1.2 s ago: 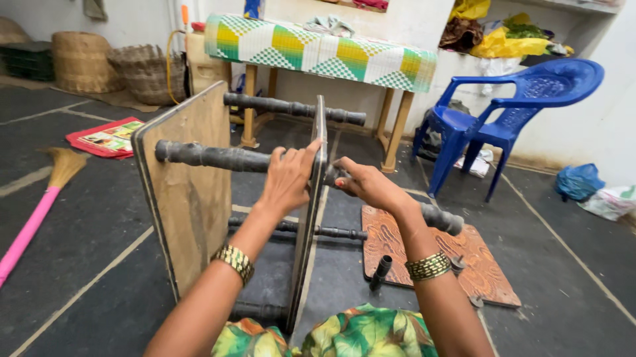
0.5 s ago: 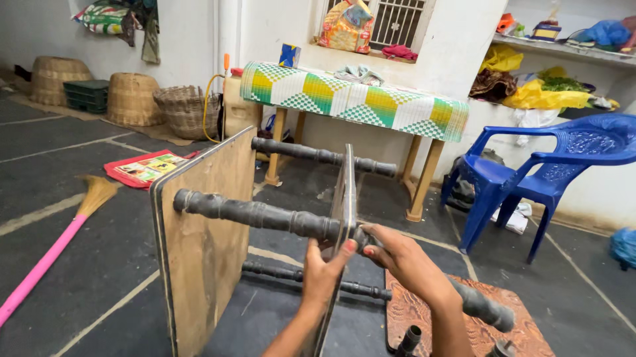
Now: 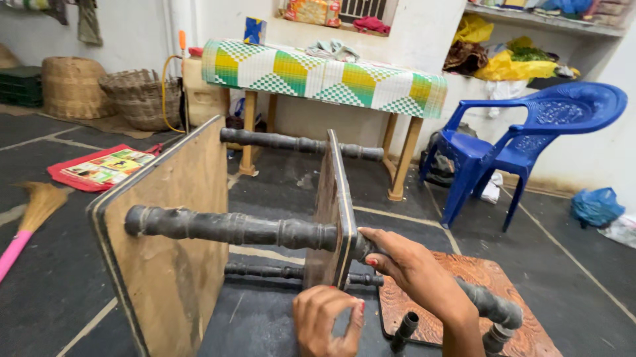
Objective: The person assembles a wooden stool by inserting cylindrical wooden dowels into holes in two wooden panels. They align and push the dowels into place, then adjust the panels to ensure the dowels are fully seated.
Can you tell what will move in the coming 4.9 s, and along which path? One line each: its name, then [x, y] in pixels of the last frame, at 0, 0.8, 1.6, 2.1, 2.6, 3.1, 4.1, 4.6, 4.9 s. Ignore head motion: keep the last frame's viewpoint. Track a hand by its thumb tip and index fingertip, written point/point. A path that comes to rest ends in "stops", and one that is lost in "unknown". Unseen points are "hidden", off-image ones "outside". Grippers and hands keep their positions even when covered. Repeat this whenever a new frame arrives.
partly assembled wooden stool with black legs: [237, 243] [251, 242] [271, 242] [267, 242] [258, 244] [253, 239] [267, 226] stops
black turned dowel leg: [439, 281] [433, 282] [476, 252] [463, 263] [452, 267] [434, 262] [471, 263] [467, 257] [465, 262]
left hand: [361, 302]/[348, 298] [360, 269]/[373, 265] [375, 251]/[397, 238] [394, 305]/[406, 298] [340, 258]/[341, 208] [333, 258]/[327, 226] [325, 265]/[316, 252] [327, 265]/[314, 248] [325, 263]/[312, 244]
right hand: [367, 261]/[365, 230] [377, 263]/[375, 231] [438, 272]/[443, 234] [437, 273]/[432, 241] [424, 277]/[427, 245] [418, 268]/[411, 244] [422, 273]/[417, 240] [422, 264]/[414, 228] [416, 269]/[404, 236]

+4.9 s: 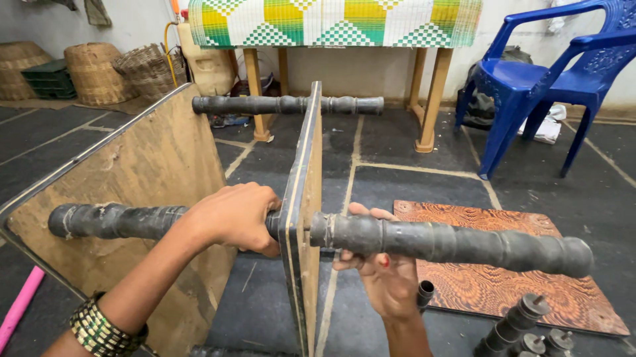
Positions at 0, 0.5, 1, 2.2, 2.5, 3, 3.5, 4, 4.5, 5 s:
black turned dowel leg: [450, 244] [451, 243] [448, 255] [456, 258] [460, 245] [457, 248] [458, 260] [456, 254] [457, 257] [444, 239]
right hand: [383, 256]/[375, 211] [379, 256]/[382, 208] [385, 262]/[371, 234] [414, 268]/[412, 235] [404, 261]/[417, 216] [403, 265]/[411, 219] [407, 269]/[403, 236] [418, 267]/[425, 216] [436, 282]/[437, 210] [461, 260]/[445, 226]

